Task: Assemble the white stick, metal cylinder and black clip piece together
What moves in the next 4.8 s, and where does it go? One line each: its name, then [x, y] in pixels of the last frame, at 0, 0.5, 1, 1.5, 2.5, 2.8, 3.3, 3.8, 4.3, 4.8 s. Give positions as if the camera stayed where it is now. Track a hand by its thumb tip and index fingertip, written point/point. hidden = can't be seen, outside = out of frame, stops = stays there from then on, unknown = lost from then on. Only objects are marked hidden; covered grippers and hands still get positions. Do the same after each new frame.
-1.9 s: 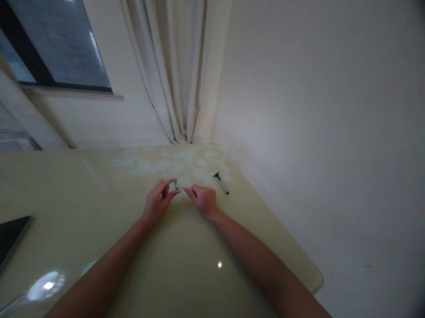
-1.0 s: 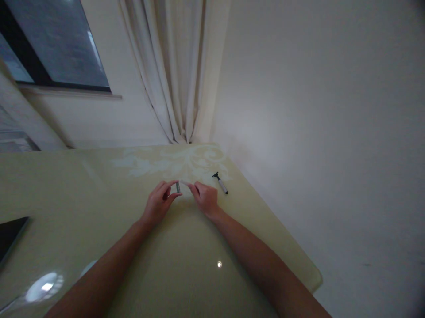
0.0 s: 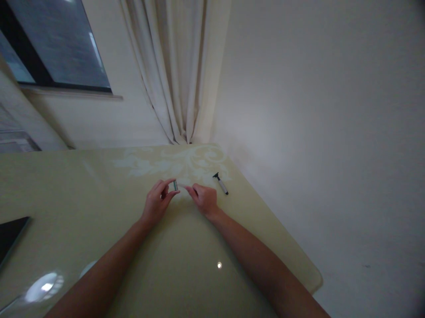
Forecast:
small razor blade cartridge: [175, 185] [177, 186] [178, 188] [178, 189] [177, 188] [178, 189] [176, 184] [180, 186] [199, 188] [209, 184]
white toothbrush with dark bristles: [188, 187] [187, 187] [188, 187] [187, 190] [186, 190] [189, 186] [185, 185] [184, 184] [219, 160] [228, 171]
left hand: [177, 189]/[176, 181] [179, 190]/[177, 181] [180, 192]/[179, 182] [180, 191]/[178, 183] [178, 191]/[177, 182] [179, 192]/[178, 183] [177, 186]/[175, 178] [179, 187]/[177, 178] [199, 190]/[194, 182] [209, 187]/[206, 182]
right hand: [185, 188]/[193, 196] [185, 188]/[193, 195] [186, 187]/[193, 195] [184, 188]/[192, 195] [184, 188]/[193, 196] [185, 187]/[193, 193] [179, 186]/[192, 192] [179, 181]/[192, 191] [215, 159]/[215, 165] [227, 170]/[227, 174]

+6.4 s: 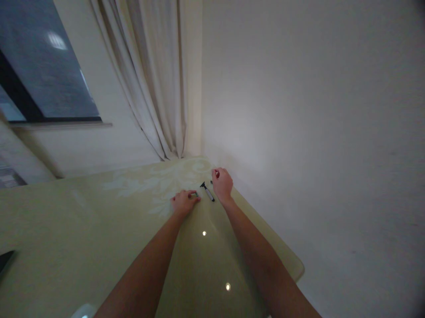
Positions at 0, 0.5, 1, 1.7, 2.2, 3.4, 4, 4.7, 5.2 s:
small razor blade cartridge: [197, 194] [197, 195] [198, 195] [198, 195] [198, 195] [181, 196] [147, 211] [135, 212] [148, 214]
right hand: [215, 170]/[214, 173] [177, 198]/[182, 200] [153, 235]/[168, 234] [203, 192]/[202, 188] [200, 199]/[196, 196] [184, 198]/[181, 195] [206, 193]/[207, 189] [207, 192]/[206, 190] unknown

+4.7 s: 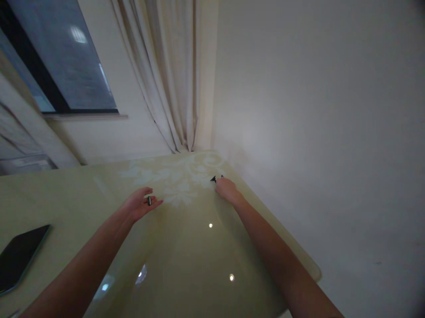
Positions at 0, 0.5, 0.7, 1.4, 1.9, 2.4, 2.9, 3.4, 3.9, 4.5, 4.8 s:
small razor blade cartridge: [149, 201] [161, 203] [162, 202] [157, 198] [160, 197] [158, 201] [153, 201] stops
white toothbrush with dark bristles: [224, 178] [224, 178] [224, 178] [224, 178] [224, 178] [224, 178] [224, 178] [220, 187] [170, 192] stops
silver and black razor handle: [216, 183] [216, 183] [216, 183] [215, 184] [209, 184] [166, 197] stops
left hand: [152, 191]/[152, 189] [160, 204]/[155, 195] [162, 208]/[161, 197] [159, 194]/[156, 200] [163, 199]/[160, 196] [159, 205]/[159, 199] [156, 205]/[156, 199] [155, 205]/[154, 198] stops

